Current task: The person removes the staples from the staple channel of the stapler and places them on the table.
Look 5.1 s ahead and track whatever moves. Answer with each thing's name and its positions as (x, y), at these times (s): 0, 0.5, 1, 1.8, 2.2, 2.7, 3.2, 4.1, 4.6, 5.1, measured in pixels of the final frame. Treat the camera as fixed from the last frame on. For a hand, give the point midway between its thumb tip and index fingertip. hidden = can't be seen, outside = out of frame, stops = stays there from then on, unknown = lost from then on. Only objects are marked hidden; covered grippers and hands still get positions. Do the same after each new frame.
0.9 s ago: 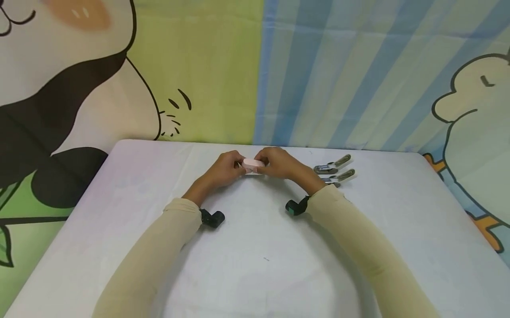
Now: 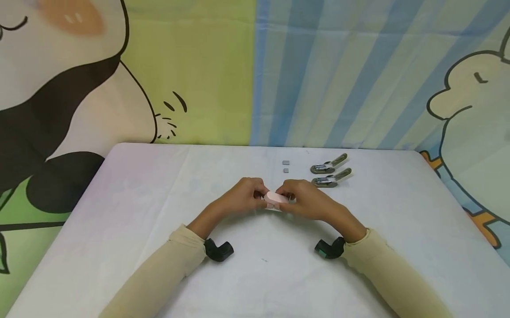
small pink stapler: (276, 201) (277, 205) (277, 207) (278, 204) (280, 205) (281, 205) (287, 207) (282, 206) (275, 209) (275, 210)
right hand: (273, 203) (274, 208) (275, 209) (279, 203) (281, 202) (284, 202) (297, 209) (271, 203) (275, 209) (274, 208)

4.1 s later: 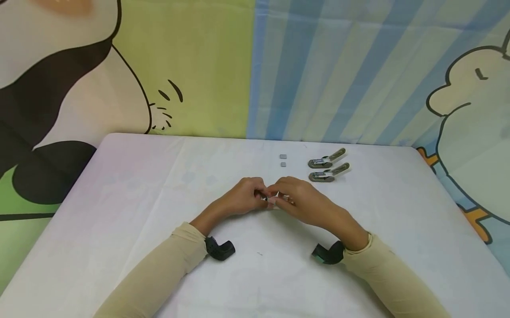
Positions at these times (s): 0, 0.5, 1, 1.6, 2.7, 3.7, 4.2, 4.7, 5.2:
short silver strip of staples: (271, 200) (270, 200) (271, 199) (271, 198) (292, 171) (283, 172) stops
right hand: (268, 198) (272, 204) (271, 203) (273, 203) (292, 173) (283, 173) (286, 176) (293, 180) (299, 202)

